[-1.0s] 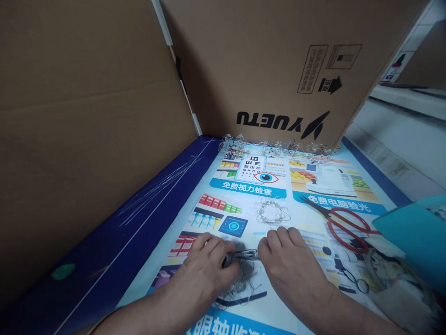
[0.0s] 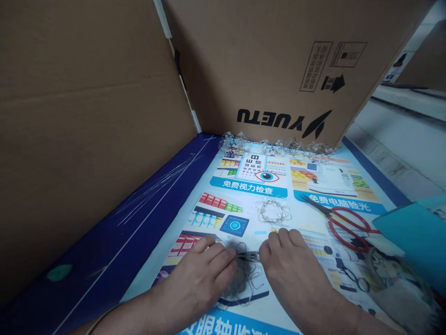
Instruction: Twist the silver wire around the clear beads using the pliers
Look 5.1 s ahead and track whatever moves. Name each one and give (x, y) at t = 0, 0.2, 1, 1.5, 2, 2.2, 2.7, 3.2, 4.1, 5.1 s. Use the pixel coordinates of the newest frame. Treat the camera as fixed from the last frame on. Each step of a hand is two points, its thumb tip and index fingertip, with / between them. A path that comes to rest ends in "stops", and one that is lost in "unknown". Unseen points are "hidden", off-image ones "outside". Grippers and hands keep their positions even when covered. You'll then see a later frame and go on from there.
needle-nose pliers: (252, 256) (252, 255) (250, 250) (249, 252) (248, 253) (252, 248) (259, 242) stops
silver wire ring with clear beads: (242, 276) (242, 276) (239, 273) (237, 274) (235, 274) (233, 272) stops
left hand: (233, 266)/(238, 266) (229, 271)/(237, 269) (225, 269)/(233, 265) (226, 255)/(233, 257) (226, 257)/(233, 258) (222, 254)/(235, 244) (221, 257)/(235, 243) (223, 253)/(230, 249) (229, 247)/(235, 244) (229, 247)/(230, 254)
right hand: (275, 261)/(270, 256) (273, 258)/(269, 255) (269, 251)/(266, 248) (268, 248)/(263, 248) (268, 250)/(264, 251) (265, 248)/(266, 250) (268, 247)/(269, 246) (268, 247)/(268, 246) (268, 245)/(268, 245) (266, 247)/(264, 247)

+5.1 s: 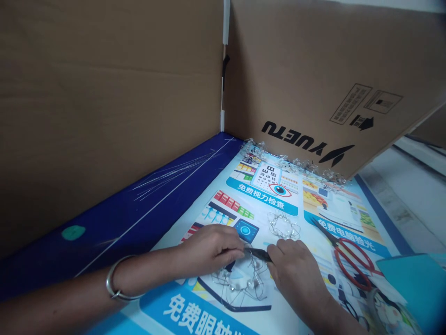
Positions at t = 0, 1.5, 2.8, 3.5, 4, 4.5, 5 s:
needle-nose pliers: (263, 255) (265, 253) (269, 249) (259, 249) (254, 247) (257, 243) (263, 243)
left hand: (243, 252)/(240, 259) (246, 259)/(250, 252) (245, 259)/(243, 254) stops
right hand: (271, 261)/(270, 260) (278, 256)/(276, 258) (282, 245)/(279, 243) (270, 241)/(270, 236) (266, 239)/(265, 236) (267, 230)/(270, 235) (272, 241)/(276, 242)

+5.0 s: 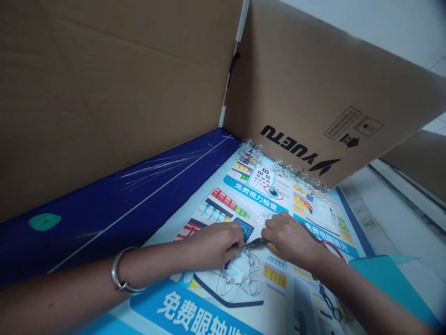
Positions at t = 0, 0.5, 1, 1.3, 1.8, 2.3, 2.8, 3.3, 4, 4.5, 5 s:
needle-nose pliers: (258, 242) (259, 246) (261, 248) (262, 249) (262, 251) (260, 252) (261, 252) (261, 252) (259, 259) (261, 258) (274, 263)
silver wire ring with clear beads: (239, 270) (239, 270) (240, 269) (241, 267) (239, 269) (237, 272) (239, 272) (242, 277) (240, 281) (245, 281) (261, 287)
left hand: (236, 253)/(240, 252) (235, 248)/(239, 251) (235, 248)/(240, 250) (239, 248)/(247, 248) (236, 251)/(244, 248) (239, 253)/(245, 241) (247, 248)/(243, 243) (250, 255)/(244, 250) (240, 261)/(242, 258) (246, 259)/(245, 256) (264, 267)/(265, 265)
right hand: (267, 241)/(270, 242) (270, 247)/(271, 249) (269, 252)/(271, 254) (270, 253)/(271, 255) (268, 256)/(268, 257) (266, 258)/(260, 250) (264, 255)/(258, 249) (266, 257)/(259, 246) (267, 263)/(260, 248) (267, 261)/(263, 250) (281, 270)/(280, 265)

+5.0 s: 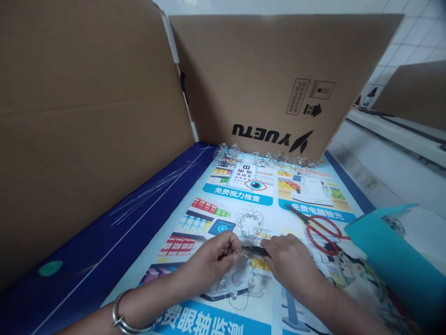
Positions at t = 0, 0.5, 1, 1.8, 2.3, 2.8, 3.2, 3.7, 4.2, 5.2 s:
needle-nose pliers: (259, 250) (262, 248) (258, 258) (255, 259) (255, 261) (254, 261) (254, 261) (253, 266) stops
silver wire ring with clear beads: (236, 274) (232, 278) (237, 281) (235, 282) (235, 282) (235, 283) (234, 282) (232, 288) (230, 286) (229, 290)
left hand: (237, 256)/(238, 254) (233, 259)/(235, 258) (233, 261)/(236, 258) (239, 251)/(236, 257) (239, 247)/(235, 256) (241, 248)/(238, 256) (239, 252)/(235, 261) (238, 258)/(233, 268) (238, 253)/(234, 262) (240, 256)/(233, 267)
right hand: (267, 255)/(265, 250) (271, 249)/(267, 239) (274, 258)/(269, 254) (267, 259)/(262, 246) (269, 260)/(263, 247) (270, 260)/(263, 246) (271, 258)/(262, 247) (270, 258)/(264, 256) (271, 262)/(261, 253) (272, 265)/(266, 260)

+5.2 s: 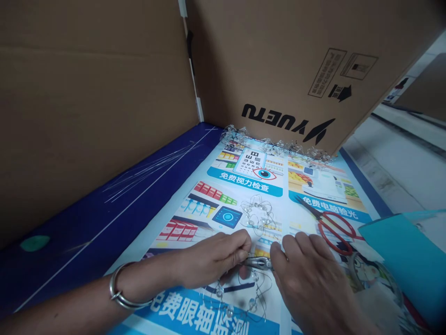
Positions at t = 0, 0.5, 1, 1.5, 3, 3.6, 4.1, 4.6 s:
silver wire ring with clear beads: (239, 288) (238, 288) (237, 291) (239, 288) (246, 286) (246, 282) stops
left hand: (253, 251)/(243, 262) (250, 249)/(242, 259) (250, 254)/(242, 265) (248, 251)/(242, 263) (248, 253)/(247, 257) (238, 263)/(247, 252) (243, 262)/(243, 253) (242, 260)/(243, 249)
right hand: (285, 263)/(278, 256) (285, 263)/(279, 264) (284, 264)/(279, 270) (290, 268)/(279, 260) (281, 265)/(278, 269) (278, 263)/(278, 264) stops

